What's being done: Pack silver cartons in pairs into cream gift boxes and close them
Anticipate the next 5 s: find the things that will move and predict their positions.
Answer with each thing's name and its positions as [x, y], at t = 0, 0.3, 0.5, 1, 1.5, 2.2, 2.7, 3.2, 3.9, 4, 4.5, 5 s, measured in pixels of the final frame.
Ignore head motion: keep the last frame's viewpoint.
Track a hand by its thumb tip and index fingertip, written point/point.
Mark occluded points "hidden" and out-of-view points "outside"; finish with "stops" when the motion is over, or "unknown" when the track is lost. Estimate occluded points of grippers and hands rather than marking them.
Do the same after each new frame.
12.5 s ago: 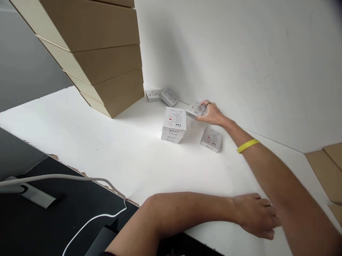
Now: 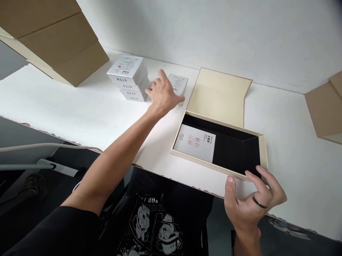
silver carton: [196, 143] [196, 143] [196, 143] [196, 143] [196, 143] [196, 143] [196, 143] [208, 148] [212, 154] [212, 154] [194, 141] hidden
silver carton: [178, 84] [224, 69] [223, 140] [253, 149] [232, 156] [232, 156] [232, 156] hidden hidden hidden hidden hidden
silver carton: [180, 100] [180, 100] [180, 100] [180, 100] [180, 100] [169, 111] [216, 115] [246, 155] [233, 159] [232, 159] [236, 149] hidden
cream gift box: [220, 147] [220, 147] [220, 147] [220, 147] [220, 147] [220, 147] [220, 147] [220, 147] [220, 147] [220, 147] [223, 152] [218, 158]
left hand: [188, 93]/[169, 69] [212, 58]/[208, 18] [212, 151]/[229, 128] [263, 133]/[263, 103] [181, 100]/[173, 81] [171, 121]/[163, 95] [209, 149]/[209, 113] [215, 178]/[219, 139] [197, 168]/[216, 152] [197, 167]/[215, 150] [186, 153]/[180, 139] [157, 186]/[152, 140]
right hand: [226, 173]/[244, 172] [226, 173]/[243, 172] [226, 173]/[243, 172] [240, 181]/[273, 180] [238, 183]/[277, 184] [227, 178]/[259, 178] [241, 186]/[281, 187] [235, 177]/[241, 156] [224, 170]/[231, 165] [225, 181]/[230, 163] [223, 89]/[230, 74] [257, 214]/[256, 201]

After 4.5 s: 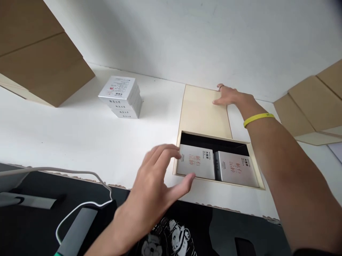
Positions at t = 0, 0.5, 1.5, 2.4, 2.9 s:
cream gift box: [218, 160] [219, 173] [201, 172] [205, 157] [210, 161]
left hand: [191, 175]/[184, 161] [172, 219]/[159, 169] [176, 199]/[170, 163] [181, 174]/[168, 170] [176, 182]/[166, 171]
right hand: [212, 102]/[216, 90] [263, 229]/[259, 214] [235, 197]/[256, 185] [231, 183]/[252, 186] [247, 197]/[250, 192]

